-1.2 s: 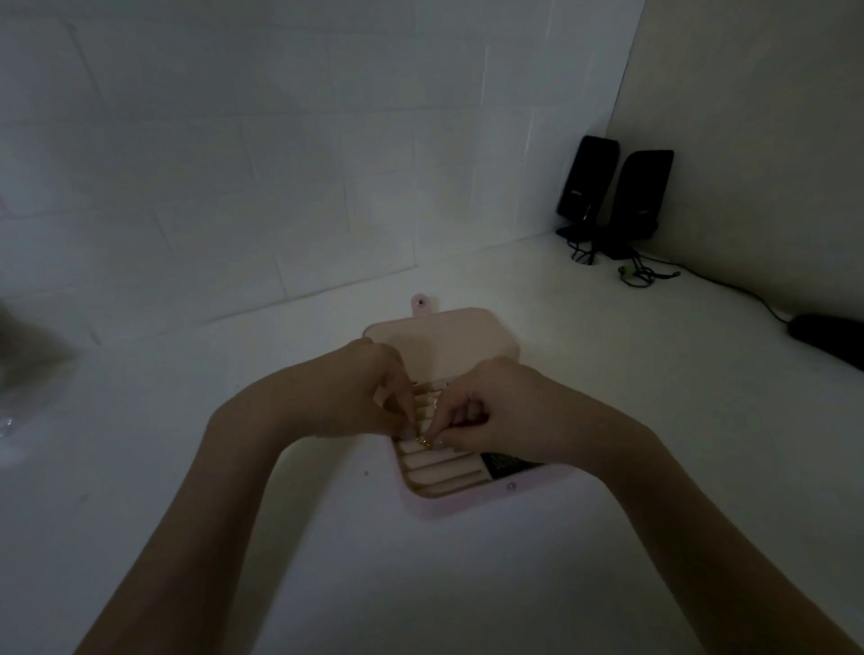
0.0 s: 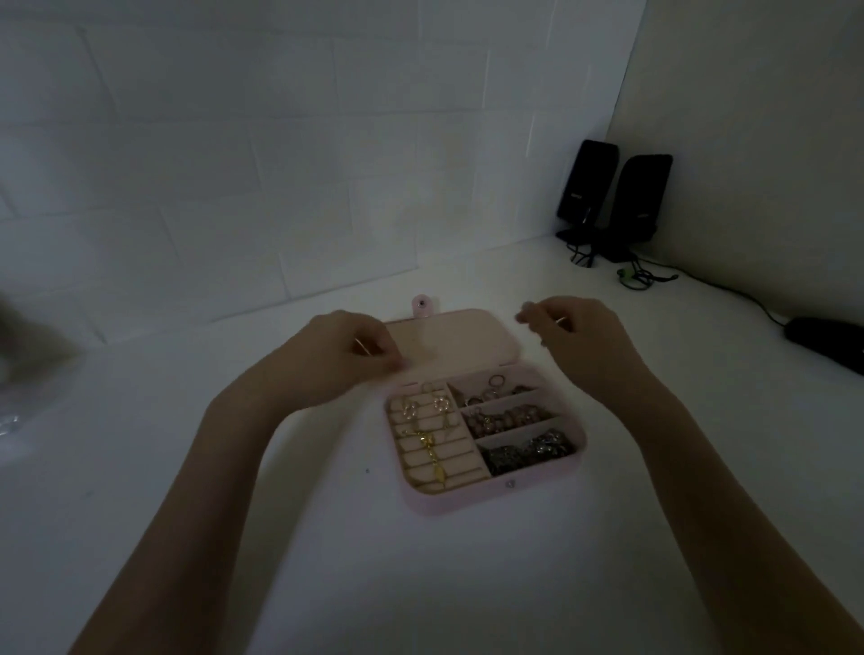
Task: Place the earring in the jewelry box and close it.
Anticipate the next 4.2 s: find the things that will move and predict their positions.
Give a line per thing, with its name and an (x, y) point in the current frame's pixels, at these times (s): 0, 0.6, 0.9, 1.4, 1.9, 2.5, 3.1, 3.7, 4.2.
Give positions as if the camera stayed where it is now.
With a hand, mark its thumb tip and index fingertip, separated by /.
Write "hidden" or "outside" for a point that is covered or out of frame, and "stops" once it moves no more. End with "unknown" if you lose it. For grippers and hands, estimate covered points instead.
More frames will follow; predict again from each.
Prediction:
pink jewelry box: (470, 412) (464, 397) (462, 373) (457, 369) (444, 367) (431, 355) (281, 345) (95, 350) (84, 352)
left hand: (407, 362)/(400, 364) (387, 338)/(349, 288) (383, 333)/(372, 279) (402, 333)/(415, 304) (431, 422)/(400, 295) (423, 407)/(375, 288) (307, 362)/(238, 307) (119, 374)/(94, 372) (115, 390)/(94, 366)
right hand: (526, 298)/(516, 322) (511, 338)/(510, 337) (515, 325)/(531, 288) (539, 332)/(505, 327) (454, 423)/(440, 334) (449, 344)/(462, 282) (329, 327)/(323, 309) (143, 355)/(132, 314) (137, 361)/(130, 327)

